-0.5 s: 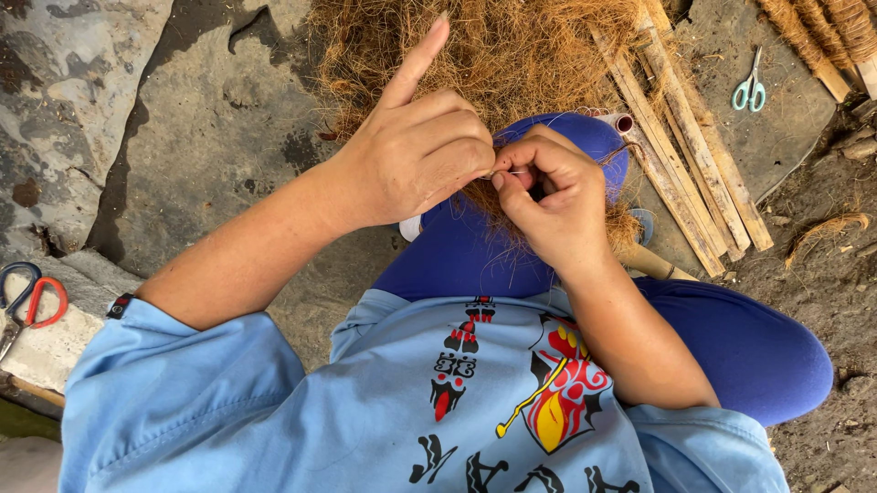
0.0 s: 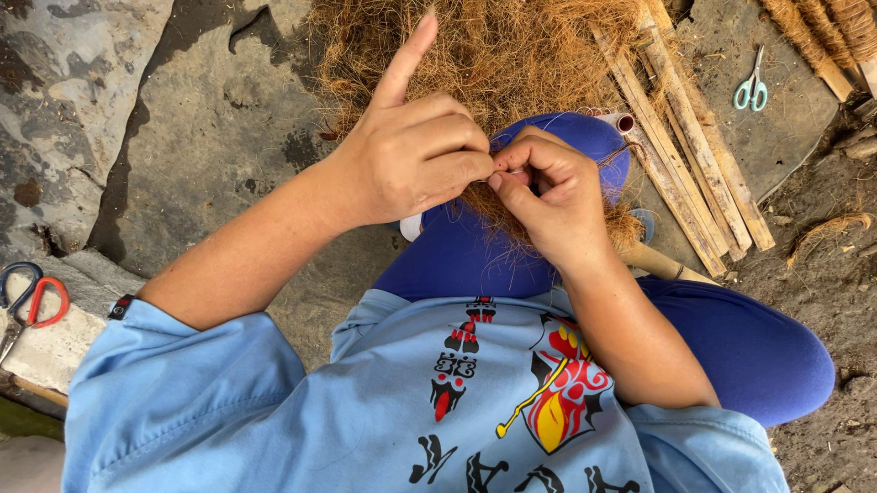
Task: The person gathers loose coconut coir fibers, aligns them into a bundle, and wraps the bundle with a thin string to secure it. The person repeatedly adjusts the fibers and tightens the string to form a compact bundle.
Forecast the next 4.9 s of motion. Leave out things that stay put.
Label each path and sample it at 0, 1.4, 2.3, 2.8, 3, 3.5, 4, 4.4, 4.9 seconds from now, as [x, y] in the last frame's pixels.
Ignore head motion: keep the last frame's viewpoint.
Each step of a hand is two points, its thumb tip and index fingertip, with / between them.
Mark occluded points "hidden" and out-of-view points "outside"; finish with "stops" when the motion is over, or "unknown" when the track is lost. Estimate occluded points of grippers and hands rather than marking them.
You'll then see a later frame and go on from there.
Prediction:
thin white string: [493, 173] [481, 184] [476, 187] [481, 182] [481, 180] [484, 179] [487, 176] stops
left hand: [484, 162]/[472, 168] [464, 172]/[451, 180] [452, 177]/[438, 185] [455, 168]/[451, 178] [453, 168]/[452, 175] [460, 161]/[461, 172] stops

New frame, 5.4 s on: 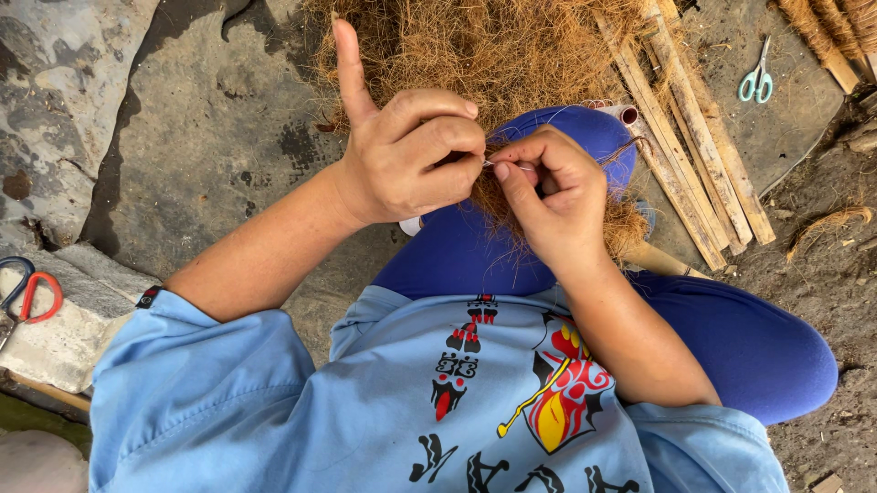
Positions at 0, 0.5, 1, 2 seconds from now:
left hand: [471, 144]/[453, 171] [474, 175]/[457, 193] [458, 166]/[453, 182] [484, 191]/[470, 176]
right hand: [499, 167]/[500, 165] [498, 151]/[504, 152] [506, 150]/[512, 146] [509, 173]/[509, 167]

